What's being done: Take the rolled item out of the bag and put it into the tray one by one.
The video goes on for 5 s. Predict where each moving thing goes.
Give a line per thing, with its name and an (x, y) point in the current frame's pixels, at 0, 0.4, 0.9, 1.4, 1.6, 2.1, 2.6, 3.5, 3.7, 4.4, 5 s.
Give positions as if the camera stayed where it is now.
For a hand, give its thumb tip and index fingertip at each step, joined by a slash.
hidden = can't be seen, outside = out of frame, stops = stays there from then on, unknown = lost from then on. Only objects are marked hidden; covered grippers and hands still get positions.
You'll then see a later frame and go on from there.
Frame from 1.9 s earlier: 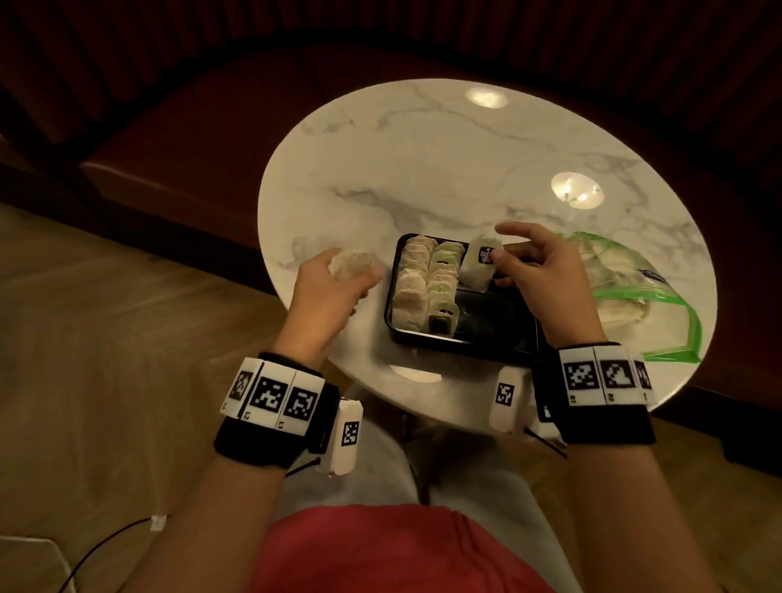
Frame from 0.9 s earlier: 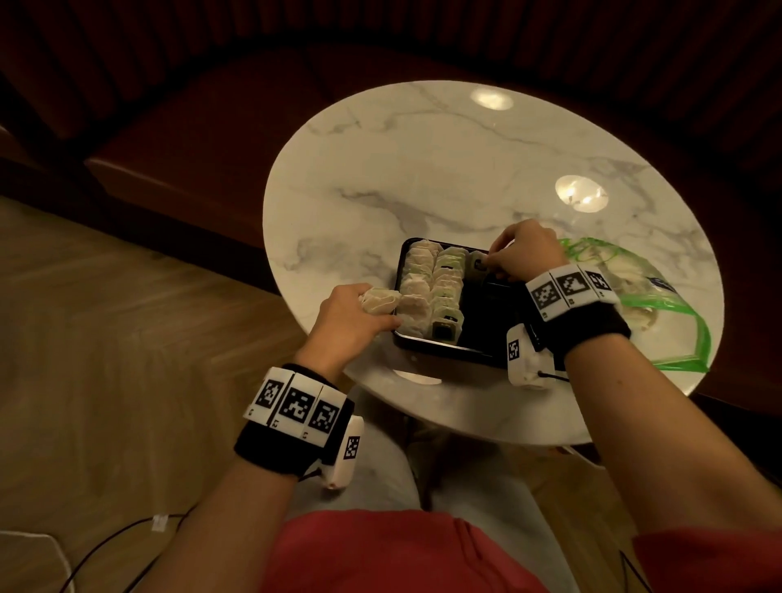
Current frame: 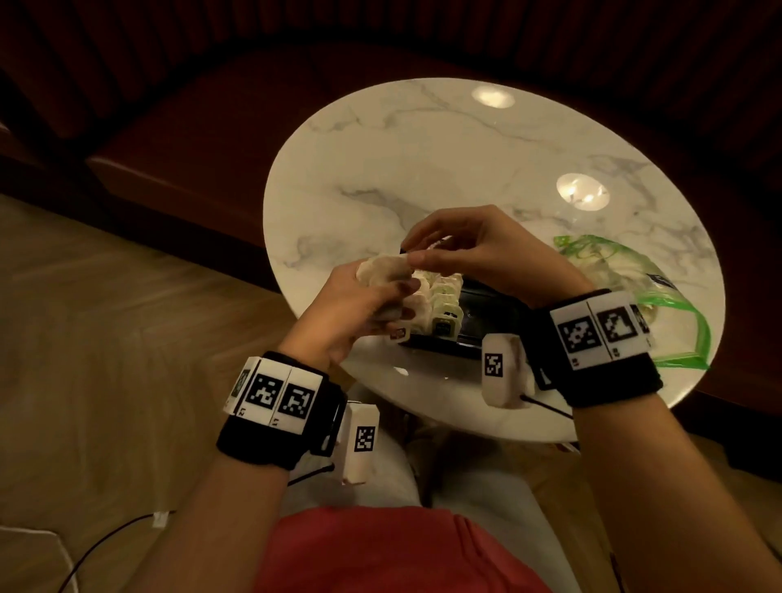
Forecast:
white tea bag bunch (dwindling to one): (382, 270) (382, 269) (354, 266) (391, 236) (387, 236) (389, 252) (388, 245) (387, 288) (384, 288) (382, 270) (406, 268)
white tea bag with dark tag: hidden hidden (464, 211) (433, 221) (434, 229) (448, 233) (459, 241) (494, 271) (480, 274) (479, 270) hidden
left hand: (415, 282)/(415, 269) (430, 287)/(424, 266) (386, 233)/(383, 236) (440, 245)/(420, 220) (429, 252)/(419, 228) (436, 264)/(432, 248) (435, 242)/(430, 235) (406, 299)/(402, 296) (399, 303)/(398, 300) (413, 277)/(404, 279) (395, 192)/(456, 233)
right hand: (409, 260)/(405, 250) (396, 261)/(392, 255) (469, 195)/(460, 174) (444, 211)/(451, 196) (447, 217)/(430, 202) (458, 218)/(454, 212) (484, 242)/(486, 232) (492, 263)/(483, 262) (487, 262)/(479, 257) (480, 250)/(489, 244) (421, 256)/(419, 236)

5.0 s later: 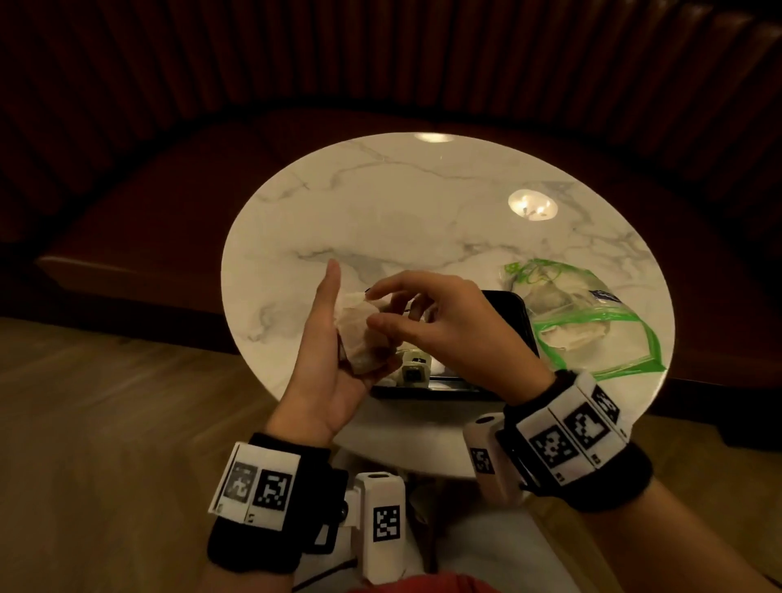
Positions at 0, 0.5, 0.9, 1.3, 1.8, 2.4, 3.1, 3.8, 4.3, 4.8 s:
white tea bag bunch (dwindling to one): (360, 333) (358, 325) (356, 299) (375, 312) (372, 316) (352, 322) (345, 359) (366, 344) (376, 345) (371, 322)
white tea bag with dark tag: hidden (397, 310) (437, 287) (420, 286) (434, 300) (444, 309) (441, 315) (435, 321) hidden hidden
white tea bag with dark tag: hidden hidden hidden hidden hidden hidden hidden hidden (390, 337) (421, 303)
left hand: (337, 264)/(402, 291) (368, 283)/(383, 290) (392, 288)/(386, 272) (417, 311)/(418, 306) (423, 320)/(421, 311) (387, 320)/(385, 322) (365, 362)/(360, 371) (361, 295)/(391, 311) (352, 273)/(421, 299) (396, 311)/(410, 295)
right hand: (371, 320)/(368, 300) (409, 300)/(408, 307) (444, 278)/(445, 276) (475, 254)/(447, 273) (446, 310)/(440, 301) (465, 297)/(453, 291) (442, 301)/(438, 298) (406, 289)/(402, 289) (406, 319)/(407, 314) (432, 310)/(426, 296)

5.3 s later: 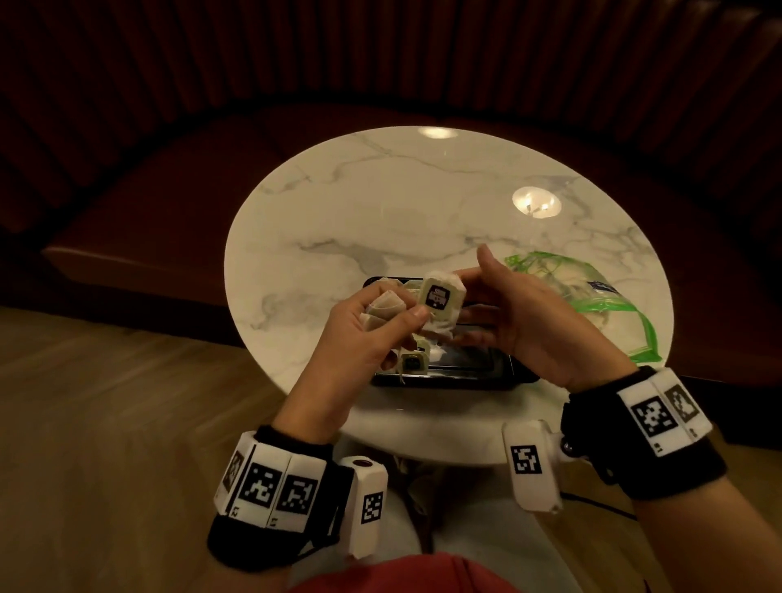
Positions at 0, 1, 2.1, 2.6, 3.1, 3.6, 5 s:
white tea bag bunch (dwindling to one): (382, 308) (381, 313) (343, 345) (344, 346) (346, 345) (346, 345) (403, 308)
white tea bag with dark tag: (440, 300) (440, 312) stops
left hand: (423, 311)/(417, 312) (420, 307)/(418, 309) (361, 346)/(360, 347) (361, 347)/(358, 353) (359, 345)/(356, 360) (360, 345)/(357, 358) (406, 267)/(431, 291)
right hand: (473, 255)/(439, 284) (456, 302)/(451, 292) (448, 310)/(442, 302) (454, 305)/(455, 300) (443, 352)/(428, 340) (457, 351)/(435, 331) (432, 304)/(427, 303)

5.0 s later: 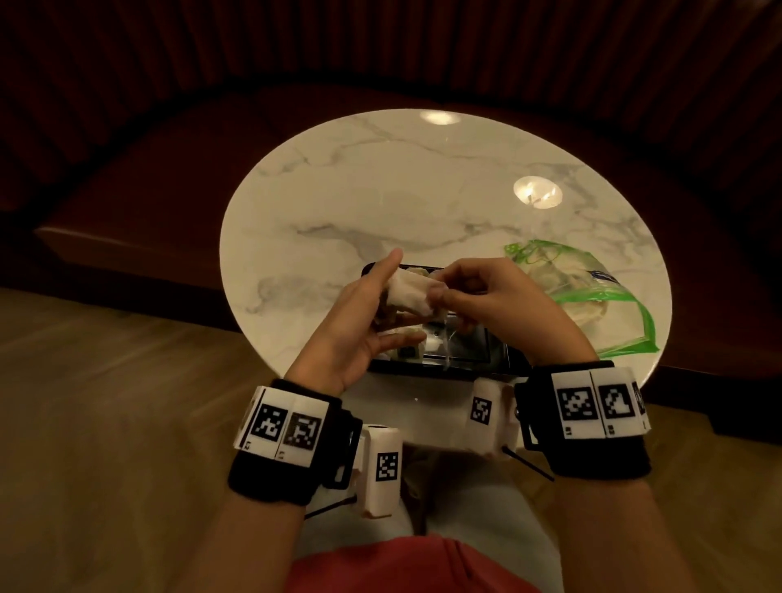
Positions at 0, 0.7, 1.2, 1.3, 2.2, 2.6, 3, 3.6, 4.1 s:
white tea bag bunch (dwindling to one): (401, 293) (394, 294) (389, 294) (383, 291) (379, 289) (349, 299) (344, 327) (340, 333) (340, 335)
white tea bag with dark tag: (415, 293) (424, 270) (445, 296) (435, 291) (429, 288) (453, 278) (445, 311) (435, 318) (436, 317)
left hand: (404, 251)/(430, 276) (358, 253)/(372, 273) (422, 288)/(435, 278) (412, 281)/(424, 278) (408, 280)/(421, 272) (368, 290)/(381, 288) (363, 328)/(363, 315) (359, 339)/(359, 324) (357, 339)/(359, 322)
right hand: (430, 290)/(426, 289) (438, 276)/(442, 264) (439, 256)/(438, 257) (440, 261)/(435, 255) (431, 269)/(428, 241) (452, 264)/(445, 264) (448, 293)/(442, 290) (451, 308)/(446, 304) (446, 342)/(426, 330)

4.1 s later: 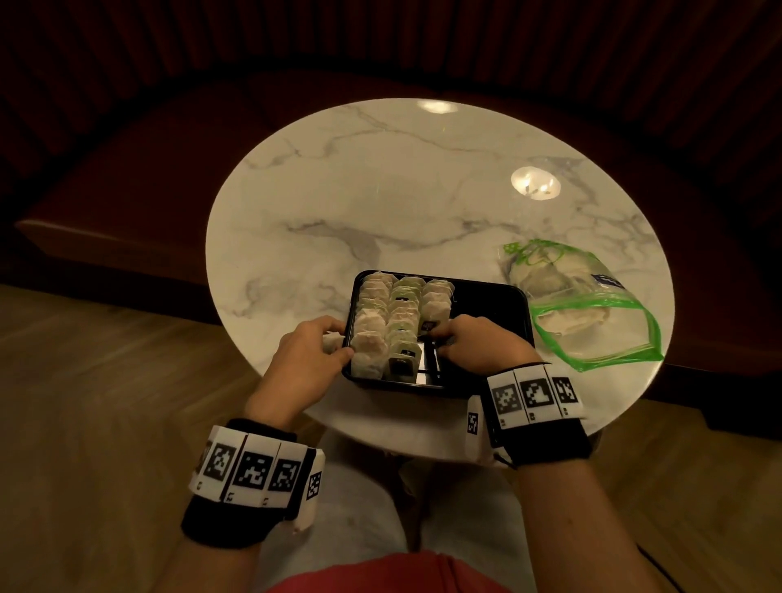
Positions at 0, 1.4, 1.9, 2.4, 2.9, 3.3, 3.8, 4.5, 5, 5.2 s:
white tea bag bunch (dwindling to one): (332, 341) (367, 319) (398, 258) (372, 276) (391, 294) (401, 278) (386, 259) (392, 259) (394, 262) (399, 262)
left hand: (350, 346)/(352, 327) (331, 253)/(401, 283) (352, 270)/(381, 291) (363, 279)/(386, 276) (388, 279)/(411, 283) (394, 294)/(378, 225) (383, 279)/(385, 229) (379, 265)/(381, 227) (379, 271)/(386, 237) (389, 267)/(387, 236)
right hand: (443, 348)/(422, 334) (386, 289)/(381, 288) (431, 250)/(428, 250) (411, 303)/(408, 294) (404, 276)/(401, 282) (424, 255)/(414, 264) (381, 337)/(370, 332) (393, 336)/(368, 317) (402, 333)/(391, 325) (403, 331)/(386, 322)

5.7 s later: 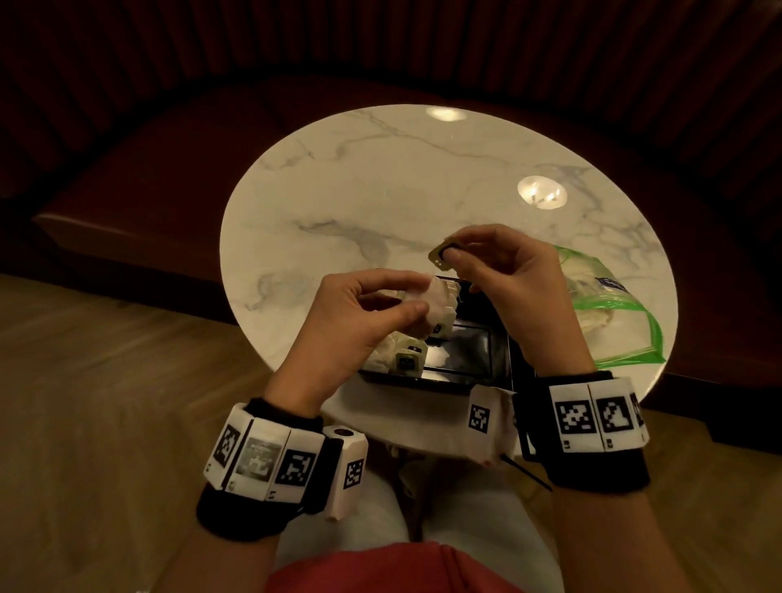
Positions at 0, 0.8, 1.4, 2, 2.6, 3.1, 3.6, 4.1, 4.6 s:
white tea bag bunch (dwindling to one): (429, 303) (410, 277) (409, 277) (414, 284) (409, 286) (413, 292) (418, 286) (423, 287) (425, 290)
left hand: (425, 308)/(430, 277) (398, 274)/(399, 244) (405, 279)/(410, 245) (408, 281)/(414, 251) (398, 276)/(404, 247) (409, 278)/(407, 253) (403, 279)/(410, 249) (409, 285)/(420, 260) (406, 288)/(421, 266)
right hand: (451, 256)/(450, 241) (436, 279)/(434, 258) (426, 268)/(424, 252) (435, 265)/(424, 264) (466, 241)/(437, 266) (426, 293)/(421, 285) (438, 292)/(435, 267) (454, 276)/(453, 260) (442, 274)/(438, 256)

